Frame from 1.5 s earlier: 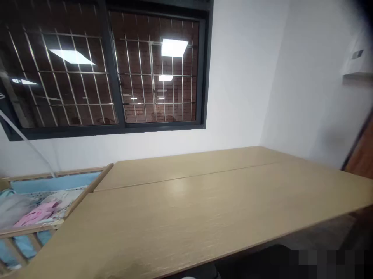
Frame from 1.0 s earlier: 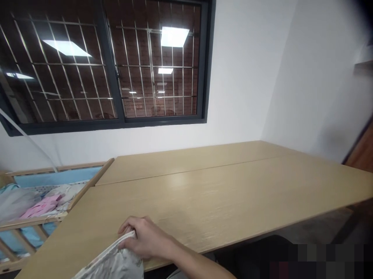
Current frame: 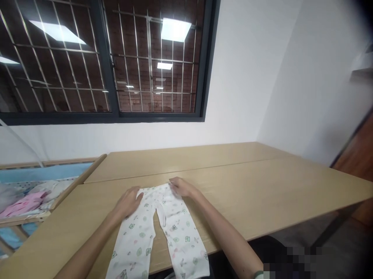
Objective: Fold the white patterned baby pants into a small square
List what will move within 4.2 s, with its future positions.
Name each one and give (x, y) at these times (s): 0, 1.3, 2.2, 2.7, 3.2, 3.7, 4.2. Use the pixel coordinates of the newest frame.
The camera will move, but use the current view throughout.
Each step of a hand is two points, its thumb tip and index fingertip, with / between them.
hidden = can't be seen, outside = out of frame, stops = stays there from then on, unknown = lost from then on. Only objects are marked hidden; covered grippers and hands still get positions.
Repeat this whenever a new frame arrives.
white patterned baby pants: (157, 221) (149, 212) (136, 216) (134, 219) (136, 211) (135, 219) (147, 217)
left hand: (141, 193)/(140, 187) (195, 239)/(189, 241) (125, 241)/(122, 265) (106, 247)/(98, 268) outside/(126, 264) (130, 277)/(129, 251) (150, 274)/(146, 253)
right hand: (173, 185)/(169, 184) (168, 178)/(173, 179) (138, 172)/(141, 174) (133, 178)/(133, 179) (103, 272)/(88, 259) (129, 193)/(129, 185) (139, 185)/(139, 176)

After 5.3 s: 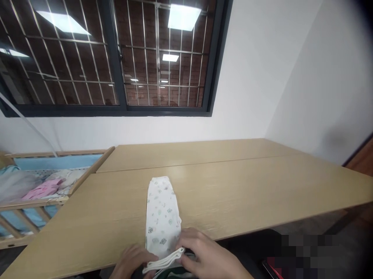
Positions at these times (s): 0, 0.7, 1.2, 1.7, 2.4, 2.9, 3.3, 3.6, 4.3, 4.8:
white patterned baby pants: (163, 217) (162, 195) (165, 199) (162, 194) (161, 199) (162, 197) (162, 196) (165, 197) (164, 191) (169, 185)
left hand: (151, 261)/(157, 258) (155, 174)/(154, 171) (158, 192)/(157, 186) (170, 235)/(170, 223) (171, 231)/(166, 212) (157, 219)/(161, 214) (151, 214)/(155, 214) (153, 204)/(154, 210) (155, 188)/(153, 192) (163, 193)/(163, 180)
right hand: (180, 255)/(173, 253) (167, 174)/(169, 170) (158, 177)/(160, 163) (143, 247)/(127, 231) (154, 186)/(152, 177) (164, 178)/(161, 170) (174, 226)/(167, 204) (176, 201)/(172, 200) (171, 183)/(172, 182) (162, 194)/(157, 182)

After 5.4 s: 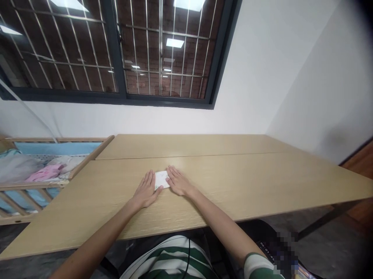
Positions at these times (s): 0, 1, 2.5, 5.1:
left hand: (162, 186)/(154, 172) (154, 176)/(150, 170) (173, 198)/(164, 186) unknown
right hand: (166, 179)/(166, 169) (171, 166)/(174, 163) (163, 173)/(158, 167) unknown

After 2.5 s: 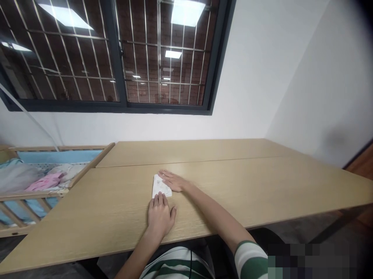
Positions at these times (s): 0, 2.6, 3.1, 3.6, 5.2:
white patterned baby pants: (161, 187) hidden (98, 250) (151, 201) (159, 193)

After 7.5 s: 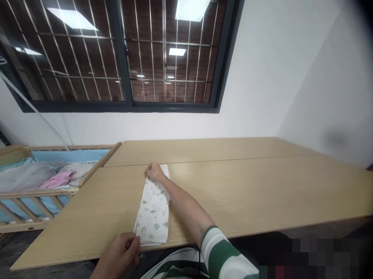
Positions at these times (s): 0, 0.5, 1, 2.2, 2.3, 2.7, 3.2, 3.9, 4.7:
white patterned baby pants: (154, 207) (155, 198) (155, 198) (159, 205) (160, 205) (159, 204) (165, 210) (165, 190) (166, 193)
left hand: (142, 233)/(137, 255) (159, 262)/(155, 240) (152, 258)/(154, 241) (161, 251)/(164, 238) (161, 250)/(163, 237) (152, 249)/(156, 239) (149, 256)/(158, 255) (158, 176)/(156, 173) (159, 181)/(158, 173)
right hand: (148, 171)/(148, 171) (127, 227)/(116, 209) (141, 228)/(131, 214) (157, 174)/(155, 167) (159, 174)/(157, 165) (166, 210)/(162, 206) (179, 249)/(168, 249) (169, 171)/(169, 165) (169, 171)/(168, 165)

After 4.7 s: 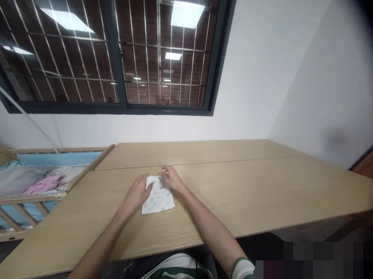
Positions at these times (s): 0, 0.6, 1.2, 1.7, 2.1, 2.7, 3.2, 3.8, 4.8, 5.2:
white patterned baby pants: (158, 195) (156, 193) (157, 195) (159, 193) (157, 185) (157, 182) (154, 182) (159, 180) stops
left hand: (151, 183)/(150, 175) (163, 222)/(157, 207) (158, 221)/(158, 209) (145, 206)/(148, 208) (150, 186)/(149, 188) (150, 182)/(146, 186) (154, 182)/(146, 169) (161, 188)/(155, 176) (158, 189)/(155, 177) (157, 187)/(156, 179)
right hand: (162, 173)/(161, 167) (145, 200)/(141, 191) (153, 185)/(151, 175) (162, 181)/(159, 179) (164, 194)/(161, 189) (164, 178)/(168, 172) (160, 177)/(162, 165) (154, 188)/(154, 176) (162, 187)/(161, 175) (168, 184)/(162, 175)

